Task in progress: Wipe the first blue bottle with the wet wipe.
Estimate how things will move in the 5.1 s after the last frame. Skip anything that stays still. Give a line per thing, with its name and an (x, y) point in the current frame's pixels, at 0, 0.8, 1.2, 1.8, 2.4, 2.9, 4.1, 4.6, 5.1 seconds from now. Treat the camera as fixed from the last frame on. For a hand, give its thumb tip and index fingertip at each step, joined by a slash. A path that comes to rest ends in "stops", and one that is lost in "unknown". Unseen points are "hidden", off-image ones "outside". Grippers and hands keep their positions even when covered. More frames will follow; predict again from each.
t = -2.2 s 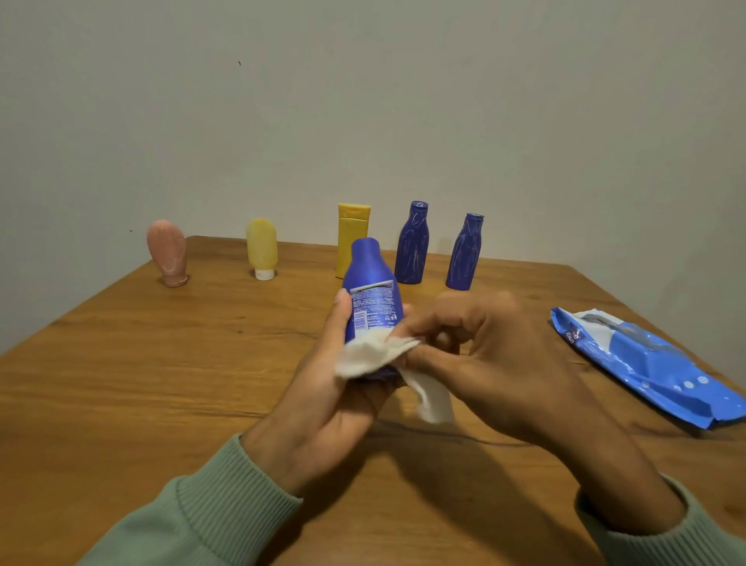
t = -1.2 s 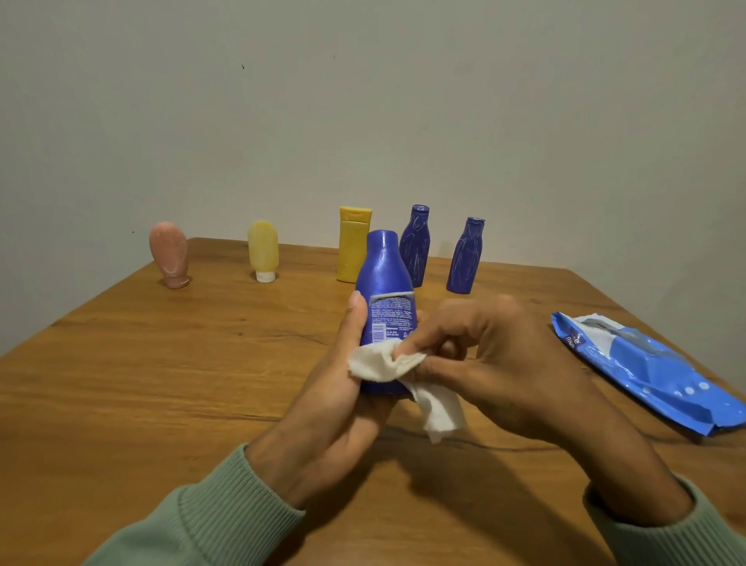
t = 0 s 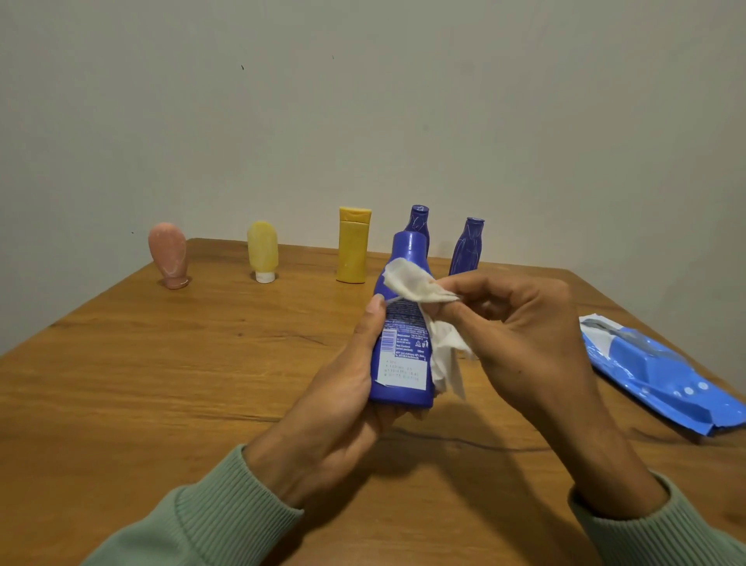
blue bottle with white label: (404, 321) (363, 330) (359, 331) (352, 341) (353, 340) (355, 340) (355, 340) (351, 339) (371, 318)
white wet wipe: (429, 309) (418, 339) (375, 366) (382, 358) (382, 365) (388, 360) (388, 358) (369, 368) (420, 327)
left hand: (388, 303)/(429, 312) (372, 299)/(388, 308) (374, 306)/(393, 324) (371, 314)/(387, 321) (373, 310)/(389, 324) (375, 312)/(390, 324) (361, 312)/(378, 320) (368, 313)/(389, 329) (395, 323)/(390, 302)
right hand: (428, 298)/(427, 280) (417, 318)/(415, 298) (366, 362)/(362, 344) (377, 340)/(379, 326) (377, 343)/(380, 329) (384, 337)/(386, 325) (388, 338)/(383, 318) (359, 355)/(359, 341) (423, 301)/(425, 277)

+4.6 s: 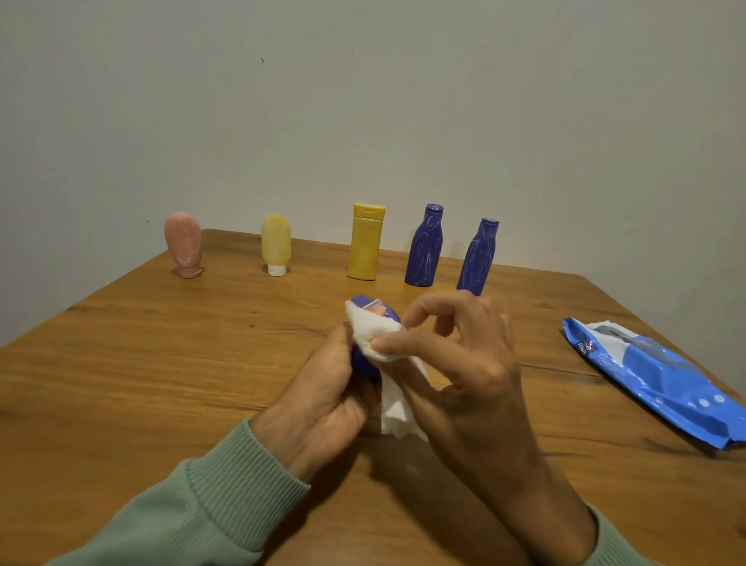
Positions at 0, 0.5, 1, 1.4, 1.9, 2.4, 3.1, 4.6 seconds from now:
blue bottle with white label: (368, 335) (389, 315) (417, 326) (413, 335) (420, 339) (426, 329) (427, 344) (438, 384)
white wet wipe: (388, 364) (442, 326) (482, 308) (458, 346) (465, 342) (501, 303) (494, 325) (477, 341)
left hand: (387, 310)/(406, 327) (413, 321)/(408, 299) (421, 370)/(430, 321) (407, 366)/(428, 302) (409, 370)/(435, 308) (420, 368)/(450, 306) (412, 358)/(436, 306) (456, 424)/(464, 360)
right hand: (379, 351)/(378, 337) (446, 300)/(449, 276) (492, 276)/(495, 246) (450, 317)/(440, 285) (463, 305)/(462, 269) (506, 268)/(509, 242) (486, 286)/(490, 262) (483, 297)/(467, 278)

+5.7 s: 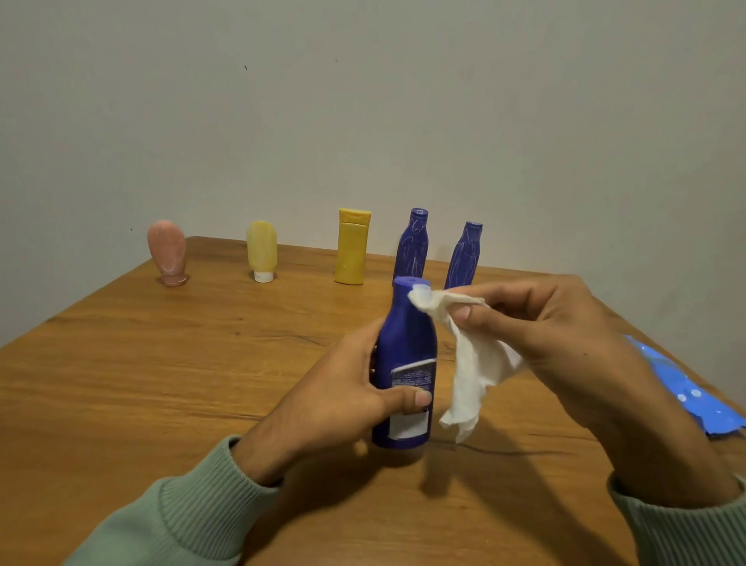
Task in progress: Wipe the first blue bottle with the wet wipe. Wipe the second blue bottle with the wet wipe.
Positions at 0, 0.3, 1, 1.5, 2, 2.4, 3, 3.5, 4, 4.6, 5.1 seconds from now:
blue bottle with white label: (404, 364) (408, 377) (413, 365) (439, 315) (543, 305) (540, 318) (544, 320) (534, 307) stops
white wet wipe: (470, 354) (445, 349) (486, 343) (506, 360) (556, 347) (554, 358) (566, 353) (603, 309) (483, 278) (447, 309) (447, 313)
left hand: (434, 399)/(426, 333) (438, 404)/(433, 344) (433, 395)/(430, 347) (458, 342)/(445, 286) (546, 337)/(537, 294) (543, 342)/(532, 303) (543, 350)/(529, 304) (497, 315)/(496, 292) (480, 288)/(463, 269) (458, 287)/(451, 261) (464, 290)/(458, 261)
right hand: (457, 309)/(441, 296) (432, 325)/(423, 298) (474, 314)/(454, 289) (485, 316)/(475, 308) (570, 305)/(562, 300) (563, 315)/(556, 312) (584, 324)/(577, 320) (637, 293)/(623, 282) (504, 248)/(495, 236) (461, 292)/(464, 274) (457, 296)/(461, 278)

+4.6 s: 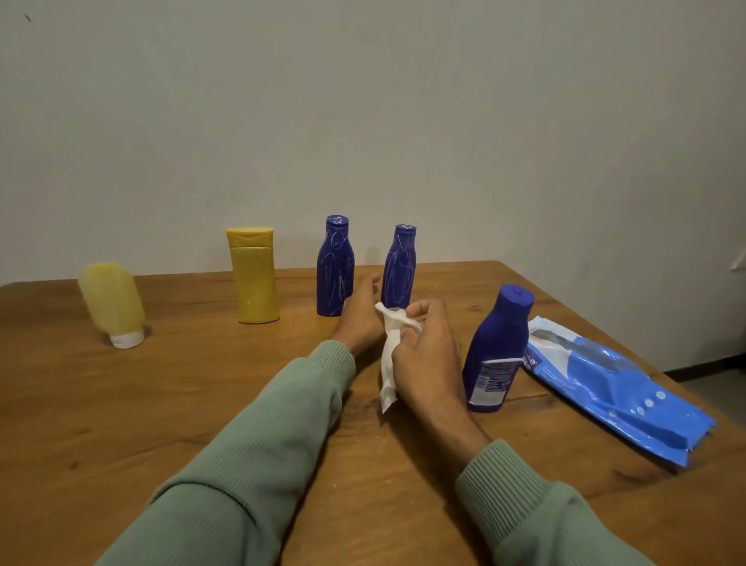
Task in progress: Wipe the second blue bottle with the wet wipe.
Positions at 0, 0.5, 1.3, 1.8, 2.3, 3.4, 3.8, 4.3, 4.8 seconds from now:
white wet wipe: (392, 350) (393, 355) (367, 382) (420, 480) (360, 557) outside outside outside (385, 534)
slim blue bottle without label: (399, 267) (404, 267) (364, 253) (277, 370) (231, 408) (284, 406) (309, 392) (321, 408) (331, 444)
left hand: (398, 308)/(384, 273) (405, 307)/(392, 270) (363, 308)/(361, 291) (310, 443)/(306, 391) (256, 475)/(286, 423) (246, 447)/(330, 428) (265, 451)/(326, 413) (260, 447)/(352, 425) (294, 464)/(364, 431)
right hand: (405, 325)/(406, 301) (401, 329)/(404, 306) (371, 337)/(377, 307) (412, 391)/(411, 371) (348, 475)/(345, 463) outside outside/(257, 560) outside/(276, 497) (351, 477)/(348, 412)

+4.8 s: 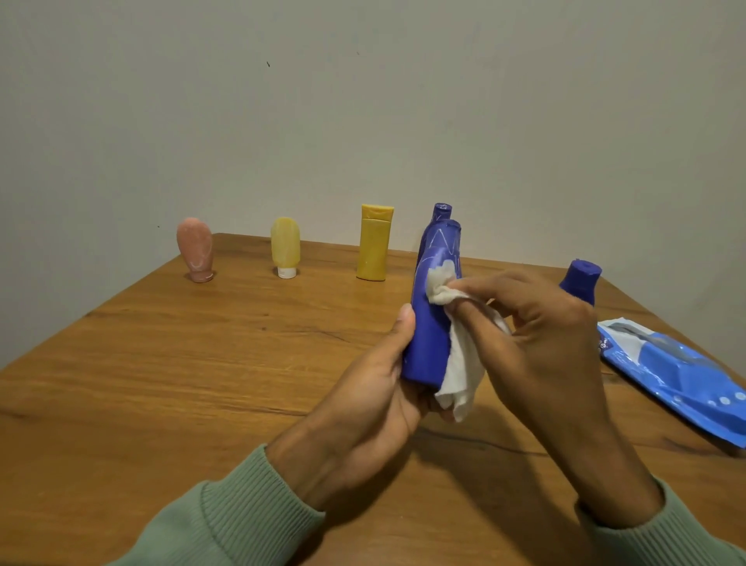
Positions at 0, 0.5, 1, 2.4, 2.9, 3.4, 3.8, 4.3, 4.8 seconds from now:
white wet wipe: (459, 341) (406, 367) (459, 366) (448, 328) (424, 318) (452, 302) (458, 324) (478, 325) (480, 307)
slim blue bottle without label: (432, 306) (425, 300) (421, 299) (447, 323) (450, 331) (441, 314) (428, 314) (426, 305) (439, 318)
left hand: (410, 313)/(451, 313) (409, 316)/(452, 331) (397, 304)/(456, 316) (429, 324)/(460, 354) (433, 321)/(459, 357) (417, 309)/(473, 339) (408, 307)/(471, 329) (402, 301)/(461, 318) (417, 311)/(468, 341)
right hand: (446, 302)/(448, 277) (402, 388)/(386, 379) (435, 340)/(424, 321) (449, 328)/(436, 296) (440, 355)/(429, 319) (460, 300)/(447, 272) (458, 309)/(452, 290) (474, 296)/(469, 277) (476, 286)/(474, 261)

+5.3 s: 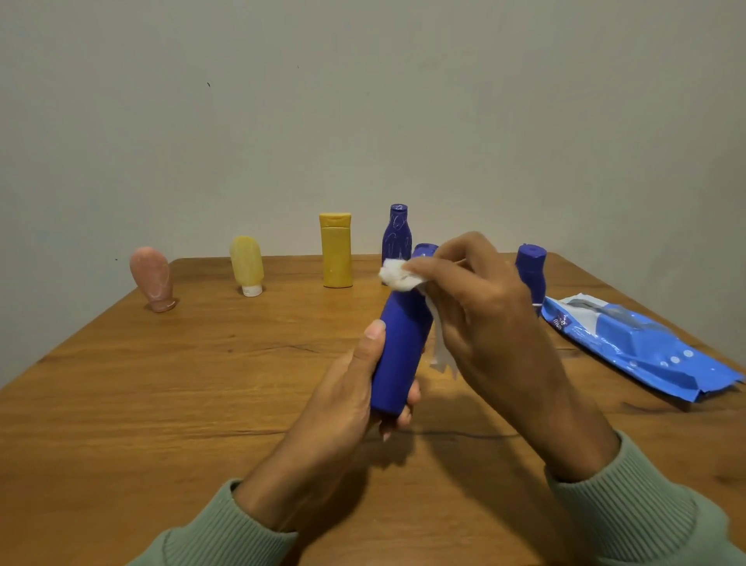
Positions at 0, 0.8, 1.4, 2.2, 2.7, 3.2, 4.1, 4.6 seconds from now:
white wet wipe: (417, 292) (446, 274) (435, 290) (450, 283) (415, 332) (391, 349) (421, 310) (435, 308)
slim blue bottle without label: (404, 329) (410, 333) (392, 320) (400, 332) (390, 321) (378, 315) (387, 318) (397, 320)
left hand: (385, 322)/(424, 359) (387, 322)/(446, 367) (372, 318)/(439, 351) (377, 317)/(446, 359) (369, 313)/(420, 349) (359, 309)/(425, 335) (362, 307)/(410, 324) (374, 316)/(415, 336)
right hand: (420, 296)/(415, 264) (453, 261)/(446, 235) (436, 270)/(430, 254) (444, 259)/(444, 247) (402, 313)/(393, 294) (391, 346)/(379, 327) (414, 293)/(411, 272) (425, 284)/(422, 261)

